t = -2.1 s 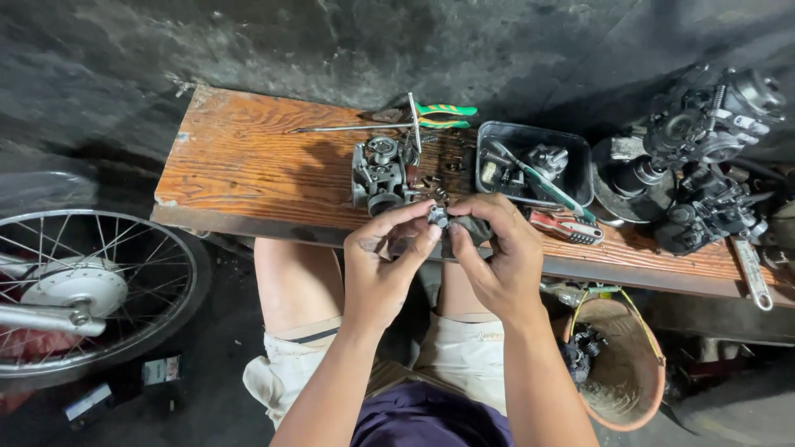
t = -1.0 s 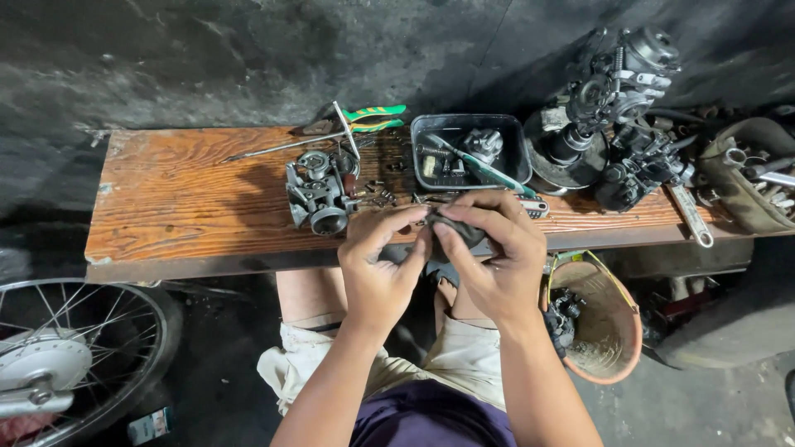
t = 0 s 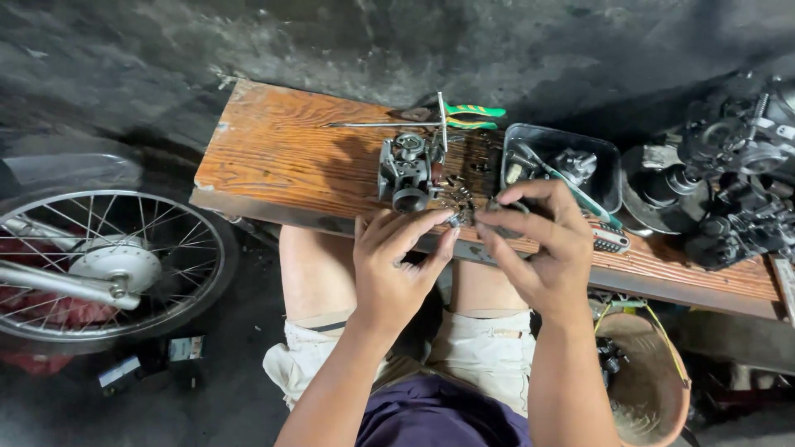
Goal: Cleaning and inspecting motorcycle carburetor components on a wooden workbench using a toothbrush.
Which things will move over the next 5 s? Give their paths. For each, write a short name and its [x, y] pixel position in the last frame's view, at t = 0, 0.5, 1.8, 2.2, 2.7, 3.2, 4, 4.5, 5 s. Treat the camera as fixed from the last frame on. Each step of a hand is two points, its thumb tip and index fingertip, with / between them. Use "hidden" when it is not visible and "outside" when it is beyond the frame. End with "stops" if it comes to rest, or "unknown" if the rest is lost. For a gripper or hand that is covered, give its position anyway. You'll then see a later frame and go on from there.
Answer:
grey cloth rag: [503, 221] [487, 225] [508, 245] [482, 211] [431, 242] [332, 150] [341, 138] stops
small metal carburetor cover: [460, 219] [446, 220] [528, 220] [512, 210] [465, 198] [458, 199] [450, 200] [445, 207] [451, 214]
metal carburetor body: [407, 171] [407, 171] [407, 171] [407, 171] [407, 171] [407, 171] [404, 163] [416, 195] [415, 196]
left hand: [452, 228]/[453, 215] [447, 234]/[434, 214] [532, 240]/[525, 211] [475, 221]/[466, 217] [406, 232]/[411, 222] [310, 140]/[320, 127] [422, 185]/[401, 125] [428, 209]/[418, 161] [432, 205]/[415, 163]
right hand: [481, 224]/[483, 215] [464, 219]/[476, 211] [546, 227]/[527, 205] [524, 214]/[509, 194] [471, 206]/[472, 182] [446, 207]/[461, 187] [444, 210]/[464, 197] [442, 218]/[456, 205] [448, 227]/[467, 216]

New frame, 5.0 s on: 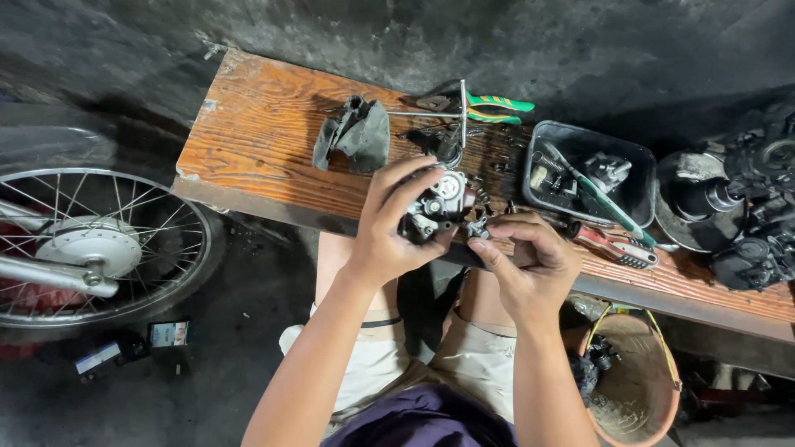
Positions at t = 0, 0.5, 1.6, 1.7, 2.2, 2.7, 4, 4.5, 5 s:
metal carburetor body: [436, 206] [433, 209] [457, 216] stops
left hand: [456, 219]/[444, 173] [451, 221]/[436, 177] [471, 225]/[455, 184] [468, 223]/[448, 178] [479, 221]/[465, 176] [477, 222]/[466, 180] [477, 223]/[453, 180] [477, 230]/[455, 176] [476, 233]/[455, 180]
right hand: [472, 242]/[493, 230] [470, 234]/[487, 222] [471, 221]/[485, 219] [472, 223]/[486, 221] [477, 223]/[490, 218] [484, 222]/[493, 223] [460, 221]/[472, 217] [459, 216]/[472, 218] [464, 215]/[471, 221]

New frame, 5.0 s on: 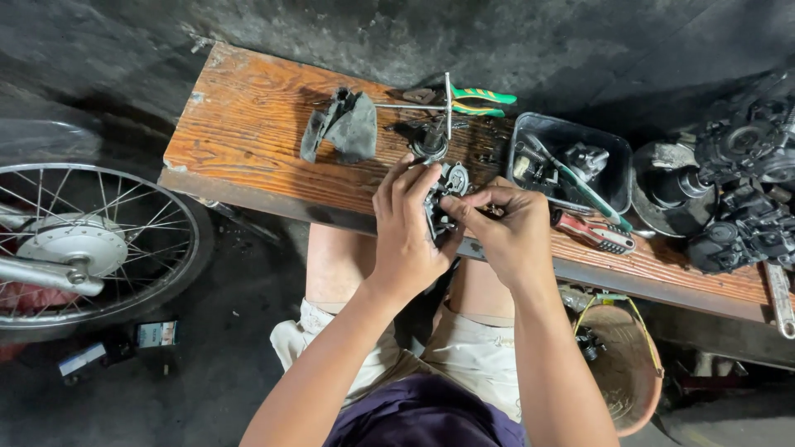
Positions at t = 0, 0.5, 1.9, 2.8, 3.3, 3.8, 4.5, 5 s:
metal carburetor body: [445, 199] [419, 201] [403, 201] stops
left hand: [459, 219]/[437, 165] [408, 210]/[406, 184] [399, 204]/[398, 175] stops
right hand: [446, 201]/[454, 206] [424, 211]/[435, 212] [411, 205]/[428, 175] [446, 189]/[444, 161] [509, 246]/[508, 244] [510, 243]/[508, 234] [492, 230]/[500, 217] [495, 234]/[495, 223]

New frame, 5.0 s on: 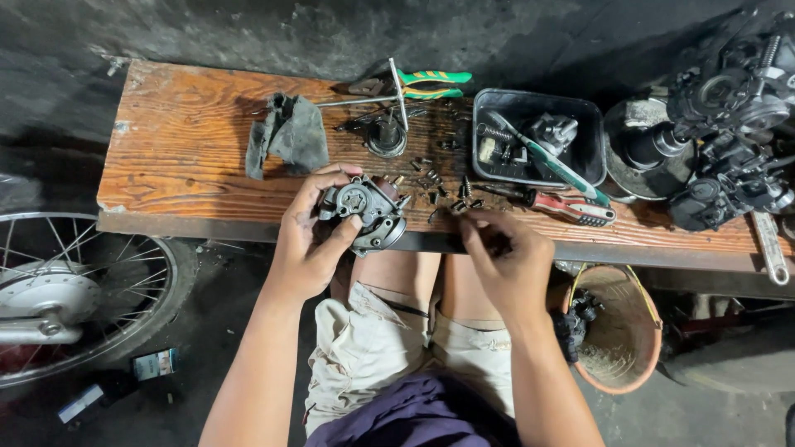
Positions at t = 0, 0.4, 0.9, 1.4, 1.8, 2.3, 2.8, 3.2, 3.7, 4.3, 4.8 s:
small screw: hidden hidden hidden hidden hidden hidden hidden [468, 206] [393, 213] hidden hidden
right hand: [468, 229]/[467, 218] [371, 219]/[387, 190] [371, 213]/[402, 187] [374, 217]/[381, 212] [431, 221]/[437, 205] [485, 219]/[485, 213] [481, 223]/[481, 217] [472, 218]/[471, 219] [395, 219]/[392, 213] [378, 210]/[378, 213] [380, 212]/[384, 219]

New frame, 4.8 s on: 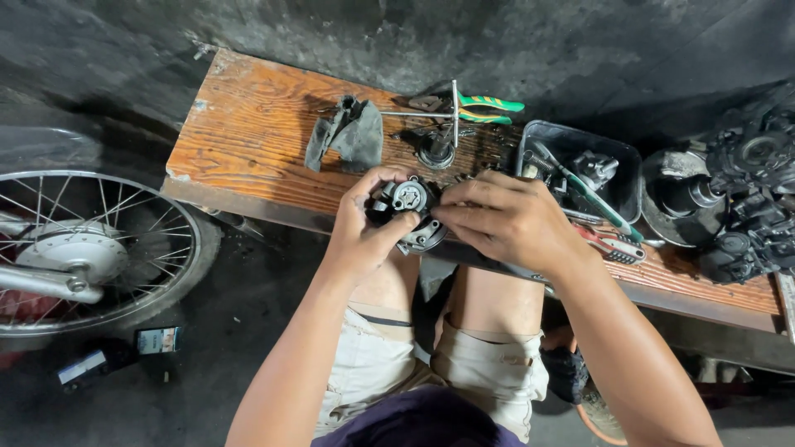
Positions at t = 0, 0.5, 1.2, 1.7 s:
right hand: [442, 211]/[444, 217] [432, 222]/[434, 221] [441, 208]/[431, 204] [436, 212]/[430, 210]

